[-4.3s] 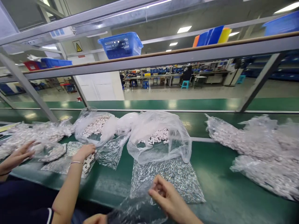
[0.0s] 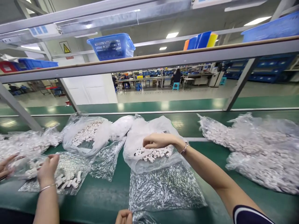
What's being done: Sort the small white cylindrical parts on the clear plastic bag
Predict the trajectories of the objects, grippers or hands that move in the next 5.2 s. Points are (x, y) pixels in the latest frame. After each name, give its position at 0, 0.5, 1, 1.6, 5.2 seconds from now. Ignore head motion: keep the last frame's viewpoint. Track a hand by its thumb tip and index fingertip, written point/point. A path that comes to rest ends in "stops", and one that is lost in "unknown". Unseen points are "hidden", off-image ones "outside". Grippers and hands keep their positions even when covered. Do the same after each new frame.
empty clear plastic bag: (143, 218) (145, 223) (145, 223) (145, 223) outside
left hand: (79, 159)/(82, 172) (81, 160)/(75, 167) (80, 161)/(78, 166) (64, 157)/(67, 168) (113, 195)/(115, 190)
right hand: (147, 149)/(145, 150) (165, 155)/(163, 155) (163, 157)/(160, 155) (168, 148)/(165, 147) unknown

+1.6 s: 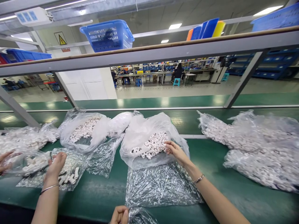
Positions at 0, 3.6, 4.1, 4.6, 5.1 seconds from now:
empty clear plastic bag: (142, 217) outside outside outside outside
left hand: (59, 153)/(64, 165) (110, 191)/(112, 186) unknown

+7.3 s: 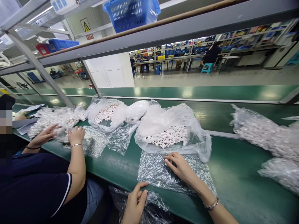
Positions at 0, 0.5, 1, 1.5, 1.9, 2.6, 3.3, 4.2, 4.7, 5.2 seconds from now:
right hand: (167, 160)/(164, 159) (170, 164)/(167, 159) (173, 155)/(173, 157) (173, 155)/(172, 156) (174, 147)/(174, 148) (169, 142)/(169, 143) (169, 143)/(171, 145) (168, 146)/(167, 145) (170, 143)/(169, 143) (173, 160)/(171, 161)

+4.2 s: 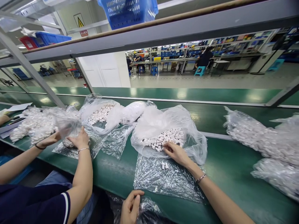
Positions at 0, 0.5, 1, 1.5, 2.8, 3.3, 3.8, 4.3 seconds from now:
right hand: (165, 148)/(164, 148) (167, 145)/(166, 146) (171, 163)/(168, 165) (169, 165)/(163, 163) (173, 165)/(170, 168) (168, 167)/(166, 169) (164, 169)/(162, 163) (162, 172)/(157, 163)

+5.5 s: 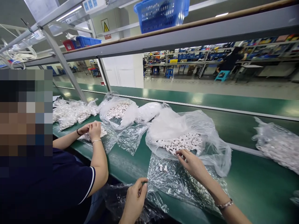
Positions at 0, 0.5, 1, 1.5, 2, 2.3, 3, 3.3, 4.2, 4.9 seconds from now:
small white cylindrical part: hidden hidden hidden (177, 171) (172, 171) (170, 170) stops
small white cylindrical part: hidden hidden hidden (180, 172) (177, 172) (175, 172) (173, 172) stops
right hand: (178, 155)/(177, 155) (172, 152)/(172, 150) (171, 152)/(172, 151) (177, 172)/(178, 172) (175, 168)/(174, 170) (175, 176)/(172, 168) (172, 174)/(168, 168) (172, 176)/(168, 168) (168, 151)/(166, 148) (167, 155)/(166, 153)

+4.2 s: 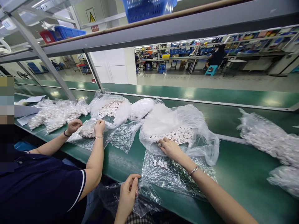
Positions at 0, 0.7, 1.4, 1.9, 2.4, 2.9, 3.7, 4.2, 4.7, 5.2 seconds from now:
small white cylindrical part: hidden (160, 147) (157, 157) stops
left hand: (137, 178)/(140, 176) (137, 178)/(140, 178) (137, 178)/(140, 178) (137, 178)/(140, 177) (137, 177)/(140, 178) (137, 177)/(140, 177) (136, 175)/(138, 175) (121, 154)/(121, 151) (136, 177)/(135, 171) (137, 177)/(140, 178)
right hand: (162, 146)/(160, 143) (161, 149)/(160, 147) (161, 158)/(160, 156) (165, 144)/(164, 144) (157, 142)/(155, 139) (156, 142)/(154, 140) (173, 165)/(169, 161) (174, 166)/(171, 162) (165, 172)/(161, 165) (163, 171)/(159, 164)

